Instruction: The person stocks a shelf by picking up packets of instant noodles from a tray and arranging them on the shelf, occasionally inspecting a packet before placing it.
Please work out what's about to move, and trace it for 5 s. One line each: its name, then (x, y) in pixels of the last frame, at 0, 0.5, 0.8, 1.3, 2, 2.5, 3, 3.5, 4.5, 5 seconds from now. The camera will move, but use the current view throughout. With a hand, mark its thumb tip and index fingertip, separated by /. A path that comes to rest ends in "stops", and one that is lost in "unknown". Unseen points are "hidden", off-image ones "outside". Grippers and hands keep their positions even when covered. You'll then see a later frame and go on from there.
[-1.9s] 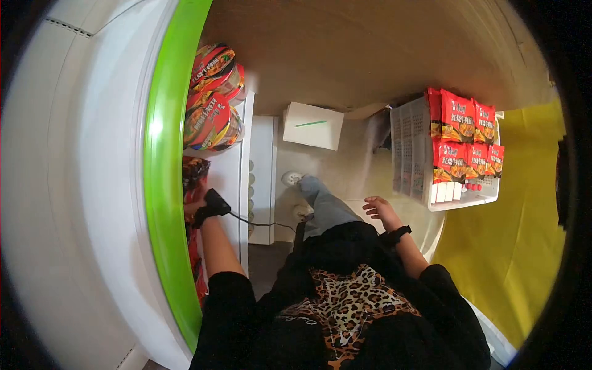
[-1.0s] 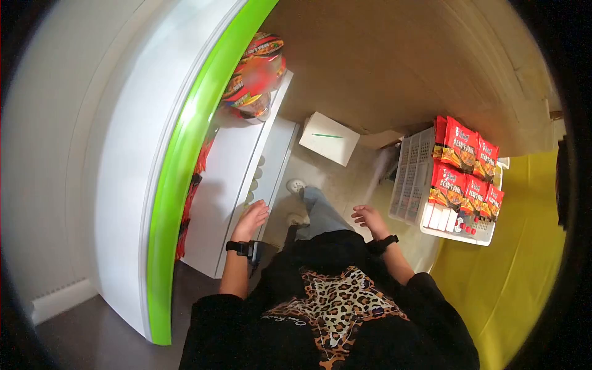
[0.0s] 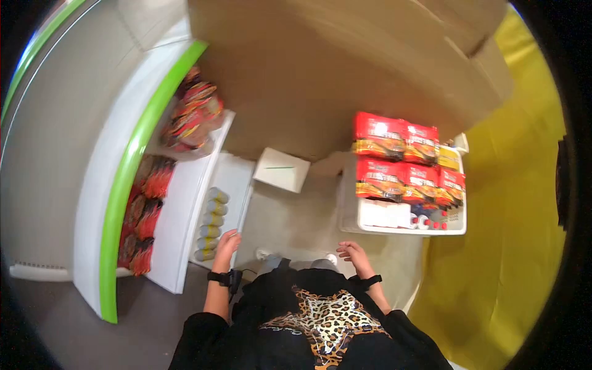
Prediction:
red instant noodle packet: (450, 187) (450, 187) (450, 187) (450, 187) (450, 187) (454, 185) (458, 189) (461, 185) (340, 276) (301, 298)
left hand: (238, 235)/(238, 232) (348, 234)/(344, 229) (352, 221)/(348, 219) (376, 196)/(376, 195) (459, 192)/(454, 192) (458, 195)/(448, 190) (455, 191)/(445, 191) (452, 197)/(449, 200) (335, 315)/(333, 315) (305, 337)/(288, 327)
right hand: (347, 247)/(341, 245) (415, 261)/(409, 258) (412, 256)/(406, 253) (422, 240)/(416, 238) (469, 204)/(467, 201) (466, 204)/(462, 202) (469, 208)/(465, 202) (475, 201)/(466, 194) (385, 268)/(360, 265) (340, 280)/(320, 283)

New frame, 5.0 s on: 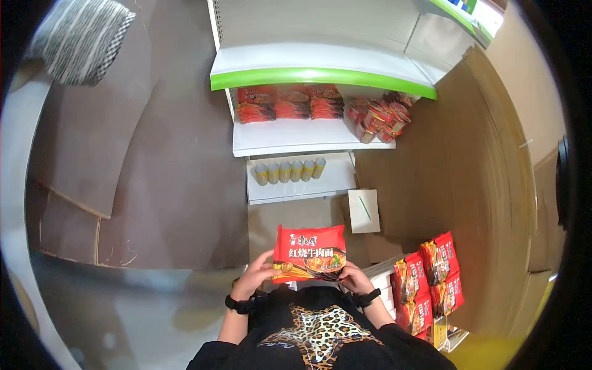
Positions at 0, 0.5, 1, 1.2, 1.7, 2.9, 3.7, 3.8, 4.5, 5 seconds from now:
red instant noodle packet: (310, 253) (315, 199) (334, 174) (338, 170) (333, 155) (339, 138) (328, 129) stops
left hand: (279, 270)/(279, 253) (292, 211)/(288, 197) (321, 172)/(316, 167) (325, 166)/(320, 163) (316, 146)/(316, 149) (327, 139)/(328, 130) (328, 140)/(330, 132) (333, 146)/(335, 139) (358, 234)/(361, 230) (369, 243)/(370, 241)
right hand: (342, 275)/(330, 263) (347, 211)/(337, 206) (363, 183)/(356, 181) (366, 178)/(361, 177) (357, 160)/(355, 159) (349, 152)/(347, 153) (351, 246)/(347, 246) (351, 254)/(346, 254) (317, 321)/(316, 317) (339, 321)/(338, 315)

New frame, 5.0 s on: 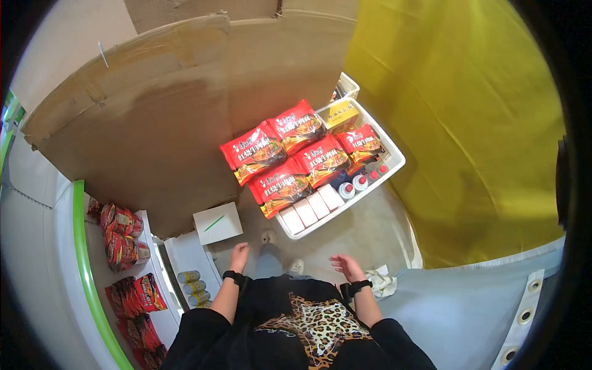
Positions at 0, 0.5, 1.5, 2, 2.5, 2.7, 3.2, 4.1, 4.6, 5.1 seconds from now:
red instant noodle packet: (253, 152) (253, 152) (258, 169) (269, 221) (238, 257) (215, 274) (169, 320) (167, 331) (164, 327) (163, 328)
left hand: (248, 247)/(246, 243) (232, 196)/(235, 192) (241, 181)/(243, 178) (261, 244)/(261, 236) (239, 282)/(238, 274) (219, 298)/(217, 290) (177, 337)/(177, 331) (177, 344)/(176, 340) (177, 338)/(176, 334) (187, 328)/(191, 328)
right hand: (341, 256)/(334, 257) (304, 179)/(295, 174) (294, 171)/(289, 168) (305, 211)/(297, 207) (267, 235)/(259, 235) (240, 251)/(234, 251) (178, 297)/(177, 298) (179, 321)/(181, 319) (183, 310)/(185, 309) (208, 268)/(207, 269)

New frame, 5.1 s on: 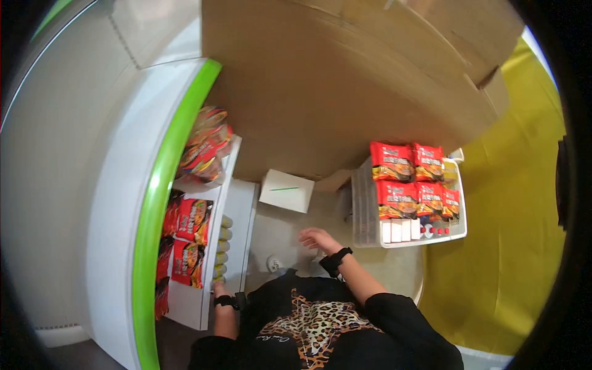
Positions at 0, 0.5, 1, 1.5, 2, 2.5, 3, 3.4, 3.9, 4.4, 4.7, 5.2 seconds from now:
red instant noodle packet: (428, 162) (428, 162) (428, 162) (421, 174) (419, 175) (423, 180) (386, 200) (295, 224) (215, 288) (199, 314) (199, 312) (193, 307)
left hand: (220, 277)/(221, 279) (276, 238)/(277, 240) (377, 190)/(377, 190) (408, 195)/(405, 198) (404, 194)/(404, 197) (387, 197)/(387, 199) (365, 202)/(368, 200) (271, 238)/(278, 230) (206, 308)/(212, 299) (199, 330)/(201, 325) (200, 328)/(200, 324) (194, 313)/(201, 306)
right hand: (308, 235)/(302, 234) (412, 219)/(404, 214) (452, 186)/(447, 178) (437, 193)/(434, 191) (431, 192)/(430, 191) (438, 197)/(435, 195) (413, 200)/(406, 197) (332, 217)/(321, 211) (239, 270)/(240, 272) (212, 295)/(210, 295) (210, 296)/(204, 294) (274, 244)/(273, 245)

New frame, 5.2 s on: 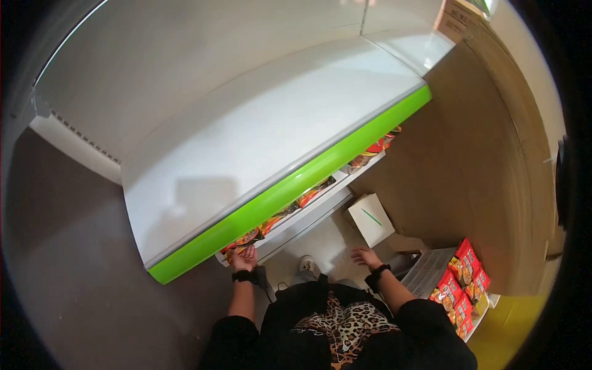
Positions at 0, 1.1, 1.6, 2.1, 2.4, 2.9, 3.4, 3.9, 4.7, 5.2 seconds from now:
red instant noodle packet: (463, 328) (463, 328) (463, 328) (463, 328) (465, 327) (476, 333) (469, 299) (436, 275) (323, 200) (311, 182)
left hand: (235, 247)/(245, 247) (326, 240)/(325, 242) (411, 266)/(408, 267) (453, 297)/(448, 299) (455, 294)/(450, 296) (457, 297)/(453, 298) (462, 306)/(461, 301) (433, 285)/(433, 278) (310, 207)/(316, 209) (295, 183)/(298, 186)
right hand: (356, 252)/(352, 252) (407, 298)/(403, 296) (453, 331)/(452, 327) (456, 336)/(451, 333) (462, 334)/(456, 331) (470, 341)/(469, 336) (464, 313)/(463, 305) (451, 287)/(442, 287) (370, 234)/(362, 234) (407, 266)/(401, 263)

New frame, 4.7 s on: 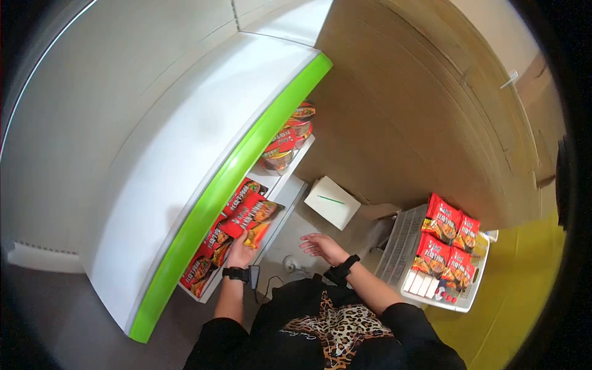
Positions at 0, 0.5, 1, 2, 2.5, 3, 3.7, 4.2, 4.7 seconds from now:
red instant noodle packet: (253, 219) (245, 199) (240, 198) (245, 203) stops
red instant noodle packet: (431, 256) (431, 256) (431, 256) (431, 256) (423, 269) (378, 262) (264, 271) (221, 247) (221, 246)
left hand: (244, 230)/(252, 229) (231, 206)/(236, 206) (228, 216)/(231, 218) (381, 243)/(380, 241) (416, 269)/(413, 266) (362, 271)/(364, 267) (250, 292)/(253, 284) (205, 265)/(209, 262) (214, 264)/(204, 258)
right hand: (312, 237)/(304, 239) (370, 252)/(362, 250) (382, 256)/(375, 254) (445, 276)/(446, 272) (431, 284)/(428, 286) (399, 275)/(396, 276) (292, 268)/(289, 264) (244, 244)/(239, 236) (305, 253)/(302, 253)

